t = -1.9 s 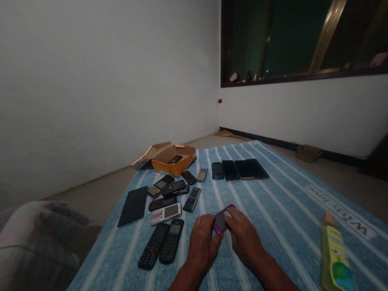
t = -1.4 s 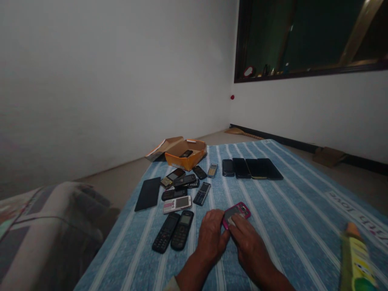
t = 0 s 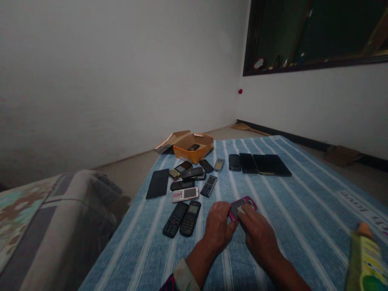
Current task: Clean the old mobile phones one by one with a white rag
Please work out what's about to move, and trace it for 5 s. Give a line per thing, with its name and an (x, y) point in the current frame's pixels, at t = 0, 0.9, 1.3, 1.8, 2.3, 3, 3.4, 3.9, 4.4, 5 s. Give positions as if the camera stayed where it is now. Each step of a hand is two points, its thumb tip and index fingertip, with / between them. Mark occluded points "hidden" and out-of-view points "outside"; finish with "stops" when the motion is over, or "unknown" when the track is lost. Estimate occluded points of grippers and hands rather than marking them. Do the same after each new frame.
small white rag: (241, 210) (239, 211) (240, 211) (250, 201) (245, 203) (256, 200) stops
left hand: (236, 219)/(234, 213) (237, 219)/(235, 213) (237, 218)/(235, 216) (236, 214)/(234, 214) (235, 212)/(233, 213) (234, 211)/(234, 213) (236, 217)/(234, 213) (239, 217)/(238, 208) (251, 209)/(245, 204) (252, 210)/(246, 204)
right hand: (250, 223)/(238, 214) (249, 223)/(236, 215) (249, 222)/(237, 215) (259, 214)/(246, 203) (252, 214)/(241, 206) (261, 208)/(252, 199) stops

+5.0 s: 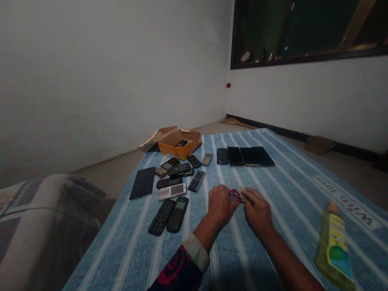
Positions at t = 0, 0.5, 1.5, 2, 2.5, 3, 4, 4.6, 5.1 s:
pink mobile phone: (232, 198) (228, 199) (227, 201) (227, 200) (227, 200) (227, 201) (229, 198) (223, 202) (225, 201)
small white rag: (242, 194) (242, 193) (222, 204) (221, 203) (221, 203) (221, 204) (215, 199) (224, 192) (225, 193)
left hand: (238, 202)/(232, 196) (228, 209)/(224, 202) (221, 211)/(216, 197) (220, 211)/(215, 197) (220, 211)/(216, 198) (221, 211)/(216, 198) (218, 211)/(216, 197) (220, 214)/(216, 200) (220, 216)/(216, 199)
right hand: (246, 198)/(239, 192) (246, 198)/(238, 192) (230, 214)/(218, 208) (229, 214)/(218, 207) (229, 215)/(217, 207) (229, 214)/(217, 207) (218, 208)/(210, 206) (226, 200)/(219, 201) (236, 196)/(227, 191)

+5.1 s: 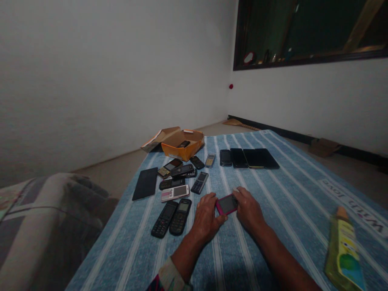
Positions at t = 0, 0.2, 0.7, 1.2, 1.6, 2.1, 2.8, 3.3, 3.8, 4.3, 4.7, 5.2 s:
small white rag: (229, 195) (229, 195) (228, 196) (222, 201) (233, 193) (228, 196) (226, 200) (227, 201) (225, 203) (237, 200) (230, 201) (238, 196)
left hand: (223, 218)/(219, 201) (223, 218)/(219, 201) (225, 215)/(220, 201) (222, 213)/(219, 200) (224, 216)/(220, 203) (224, 216)/(220, 200) (226, 214)/(225, 208) (224, 213)/(222, 216) (224, 212)/(222, 217) (224, 213)/(223, 216) (222, 210)/(222, 213) (224, 209)/(223, 210)
right hand: (240, 199)/(231, 194) (233, 204)/(225, 203) (231, 205)/(223, 205) (224, 210)/(216, 206) (237, 202)/(227, 199) (231, 205)/(222, 202) (229, 207)/(222, 208) (229, 210)/(222, 211) (230, 212)/(222, 212) (242, 205)/(233, 204) (233, 210)/(224, 208) (241, 204)/(232, 201)

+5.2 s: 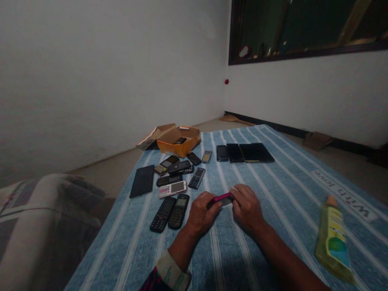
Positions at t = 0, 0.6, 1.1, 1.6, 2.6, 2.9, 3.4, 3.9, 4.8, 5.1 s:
pink mobile phone: (225, 199) (226, 199) (225, 197) (227, 197) (228, 196) (228, 195) (229, 194) (233, 188) (225, 193) (223, 196)
small white rag: (233, 190) (232, 192) (227, 193) (234, 190) (234, 191) (234, 191) (234, 191) (240, 186) (232, 186) (226, 188)
left hand: (220, 203)/(219, 204) (220, 199)/(221, 202) (223, 198)/(225, 203) (223, 198)/(225, 201) (223, 198)/(225, 202) (226, 196)/(226, 200) (228, 193)/(229, 198) (231, 191)/(235, 193) (229, 195)/(232, 189) (224, 198)/(228, 192)
right hand: (237, 197)/(228, 194) (237, 198)/(228, 195) (231, 200)/(223, 202) (239, 193)/(230, 190) (236, 190)/(230, 188) (236, 190)/(230, 187) (237, 189)/(231, 187) (243, 185)/(237, 182) (234, 195)/(223, 186) (230, 199)/(217, 191)

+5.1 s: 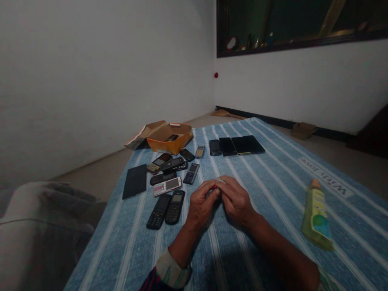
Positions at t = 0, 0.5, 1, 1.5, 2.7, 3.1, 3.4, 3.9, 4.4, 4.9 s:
small white rag: (219, 181) (222, 185) (221, 190) (222, 188) (213, 190) hidden hidden hidden hidden hidden
left hand: (219, 190)/(222, 185) (214, 191)/(218, 186) (211, 190)/(214, 188) (211, 191)/(216, 187) (209, 200)/(211, 202) (210, 197)/(212, 199) stops
right hand: (224, 192)/(211, 184) (224, 184)/(218, 179) (220, 188)/(215, 181) (221, 189)/(216, 182) (215, 199)/(206, 197) (224, 193)/(215, 190) (222, 193)/(213, 190) (224, 193)/(215, 187) (225, 192)/(215, 186) (219, 189)/(207, 183)

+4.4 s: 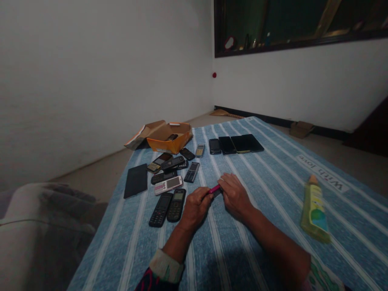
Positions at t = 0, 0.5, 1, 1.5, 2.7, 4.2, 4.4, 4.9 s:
right hand: (225, 189)/(215, 184) (219, 186)/(208, 180) (227, 184)/(217, 180) (222, 186)/(214, 186) (225, 182)/(220, 184) (217, 188)/(214, 191) (212, 197)/(209, 198) (224, 190)/(215, 191)

